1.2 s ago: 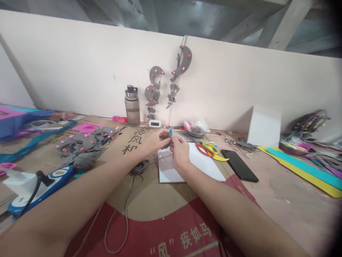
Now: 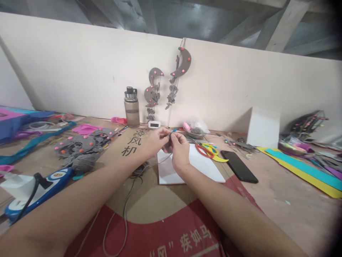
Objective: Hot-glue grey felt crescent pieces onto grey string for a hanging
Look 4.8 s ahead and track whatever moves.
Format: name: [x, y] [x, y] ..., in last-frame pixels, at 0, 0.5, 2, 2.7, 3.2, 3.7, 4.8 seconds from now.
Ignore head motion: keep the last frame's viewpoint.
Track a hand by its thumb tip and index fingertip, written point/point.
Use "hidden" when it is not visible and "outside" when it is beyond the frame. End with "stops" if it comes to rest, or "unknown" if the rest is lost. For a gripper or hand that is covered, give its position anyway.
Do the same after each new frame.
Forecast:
grey crescent piece with teal tip: [169, 140] [170, 140] [172, 136] [164, 131] [141, 112] [142, 118] [151, 122]
blue hot glue gun: hidden hidden hidden [169, 142] [169, 142] [174, 129] [166, 120]
left hand: [173, 138]/[172, 136] [172, 135]/[174, 134] [171, 133]/[174, 133] [165, 128]/[166, 128] [142, 108]/[141, 109] [142, 115]/[143, 116] [153, 119]/[153, 122]

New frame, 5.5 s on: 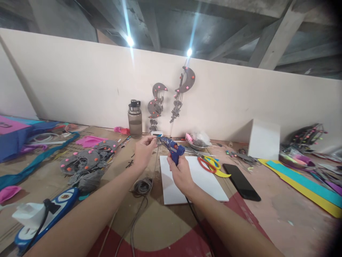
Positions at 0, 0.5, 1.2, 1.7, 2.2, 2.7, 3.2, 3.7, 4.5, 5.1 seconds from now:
grey crescent piece with teal tip: [157, 139] [156, 139] [149, 133] [145, 128] [153, 135] [163, 139] [164, 141] [164, 142] [162, 143] [166, 142]
blue hot glue gun: [174, 148] [175, 147] [178, 147] [175, 161] [174, 161] stops
left hand: [158, 138]/[158, 138] [157, 138]/[158, 138] [150, 131]/[149, 131] [144, 126]/[144, 125] [153, 132]/[156, 128] [163, 136]/[165, 135] [166, 138]/[165, 139] [166, 139]/[165, 139] [163, 139]/[161, 138] [166, 140]/[161, 140]
right hand: [169, 156]/[168, 154] [171, 156]/[171, 154] [174, 152]/[177, 150] [176, 159]/[178, 159] [156, 137]/[161, 134] [168, 139]/[168, 138] [172, 139]/[171, 138] [171, 138]/[169, 140] [168, 138]/[167, 142] [171, 138]/[169, 141]

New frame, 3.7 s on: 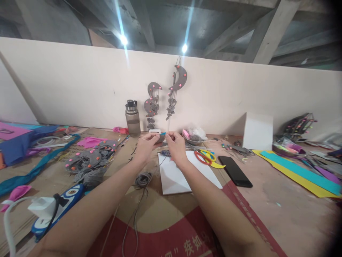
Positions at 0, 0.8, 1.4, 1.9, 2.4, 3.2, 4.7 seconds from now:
grey crescent piece with teal tip: [160, 138] [158, 139] [162, 138] [160, 139] [157, 138] [158, 137] [131, 124]
right hand: [167, 135]/[165, 136] [163, 134]/[163, 138] [166, 134]/[165, 137] [164, 136]/[162, 138] [162, 137]/[160, 138] [161, 138]/[161, 140] [195, 102]/[190, 112]

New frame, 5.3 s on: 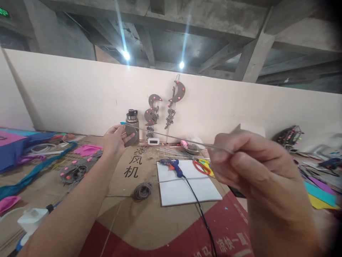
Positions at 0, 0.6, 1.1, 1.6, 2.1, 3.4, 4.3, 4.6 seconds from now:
grey crescent piece with teal tip: [131, 134] [150, 136] [160, 147] [156, 155] [153, 156] stops
blue hot glue gun: [173, 166] [173, 166] [173, 166] [181, 176] [183, 157] [165, 161] stops
left hand: [126, 125]/[123, 128] [151, 134]/[150, 134] [163, 144]/[160, 145] [157, 150]/[155, 152] [153, 150]/[151, 151] stops
right hand: [226, 158]/[216, 161] [164, 155]/[165, 158] [175, 162]/[175, 159] [177, 172]/[180, 169] [182, 161]/[183, 158] [166, 161]/[167, 154] stops

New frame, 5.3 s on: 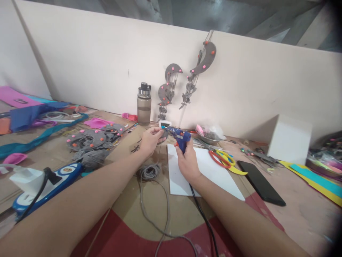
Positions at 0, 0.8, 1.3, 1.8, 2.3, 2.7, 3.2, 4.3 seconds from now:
grey crescent piece with teal tip: [164, 133] [159, 132] [164, 127] [181, 133] [181, 133] [182, 134] [182, 134] [178, 140]
blue hot glue gun: [181, 138] [187, 145] [190, 150] stops
left hand: [167, 129]/[163, 131] [162, 127]/[159, 129] [166, 126]/[164, 126] [179, 132]/[181, 130] [187, 130]/[183, 131] [187, 131]/[183, 132] [189, 132]/[184, 133] [184, 135]/[179, 136]

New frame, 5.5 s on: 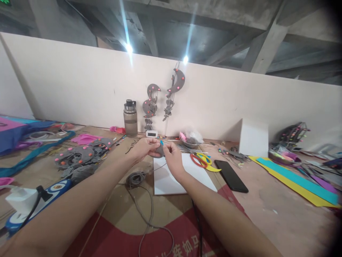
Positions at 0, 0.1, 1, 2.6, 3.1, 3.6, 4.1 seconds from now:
grey crescent piece with teal tip: [159, 149] [161, 150] [164, 146] [165, 145] [156, 141] [132, 130] [138, 129]
left hand: [164, 145]/[159, 146] [165, 145]/[159, 145] [167, 150]/[165, 144] [166, 143]/[165, 144] [157, 138]/[154, 139] [131, 127]/[130, 128] [139, 126]/[138, 127]

